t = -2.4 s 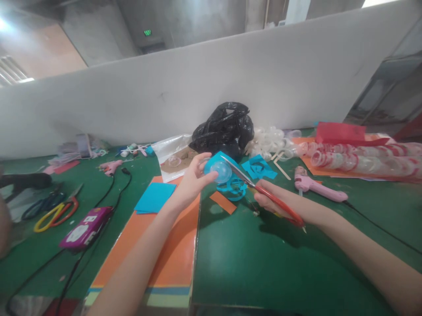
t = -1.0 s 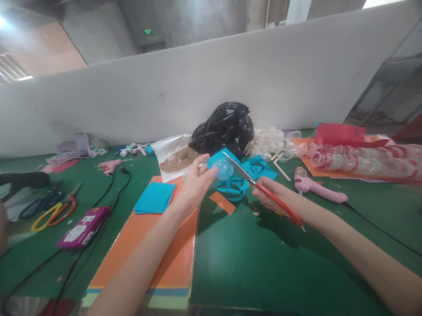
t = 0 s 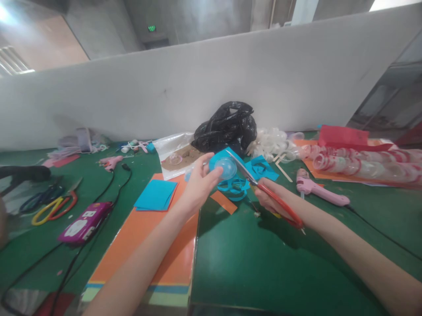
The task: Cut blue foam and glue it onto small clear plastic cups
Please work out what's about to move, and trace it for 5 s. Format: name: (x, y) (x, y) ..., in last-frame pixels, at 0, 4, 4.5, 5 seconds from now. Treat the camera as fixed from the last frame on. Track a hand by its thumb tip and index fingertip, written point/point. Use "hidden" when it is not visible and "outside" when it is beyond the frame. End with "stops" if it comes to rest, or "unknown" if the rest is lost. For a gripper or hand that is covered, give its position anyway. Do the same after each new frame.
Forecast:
blue foam piece: (226, 155) (226, 163) stops
left hand: (223, 166)/(215, 155) (224, 173)/(219, 154) stops

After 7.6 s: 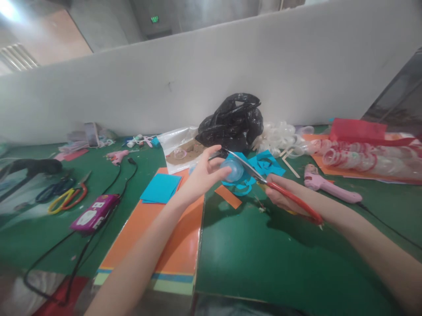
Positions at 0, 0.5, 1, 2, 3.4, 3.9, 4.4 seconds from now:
clear plastic cup with blue foam base: (233, 170) (231, 174) (231, 173) (229, 173) (227, 176) (227, 177) (223, 172)
blue foam piece: (241, 164) (242, 168) (242, 167) (239, 169) (235, 174) (234, 177) (233, 200)
left hand: (232, 167)/(223, 149) (231, 173)/(224, 149) (231, 172)/(224, 150) (230, 170)/(227, 155) (230, 174)/(227, 156) (230, 177)/(228, 158) (226, 170)/(223, 156)

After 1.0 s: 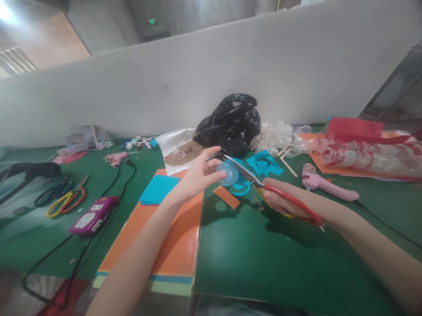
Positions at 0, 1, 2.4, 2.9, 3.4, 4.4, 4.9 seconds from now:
red-handled scissors: (270, 189) (267, 189) (267, 191) (267, 193) (268, 184) (263, 202) (263, 202)
clear plastic cup with blue foam base: (228, 174) (227, 173) (225, 176) (225, 178) (221, 172) (239, 180) (245, 178)
blue foam piece: (239, 168) (235, 170) (231, 175) (230, 178) (230, 202) stops
left hand: (228, 173)/(222, 150) (227, 171)/(224, 155) (227, 175)/(224, 156) (227, 177)/(226, 159) (224, 170)/(221, 157) (238, 177)/(233, 167) (246, 185)/(240, 174)
right hand: (258, 196)/(269, 201) (257, 195)/(269, 201) (255, 197)/(269, 202) (254, 201)/(271, 202) (256, 187)/(273, 189) (244, 194)/(246, 183) (247, 189)/(250, 181)

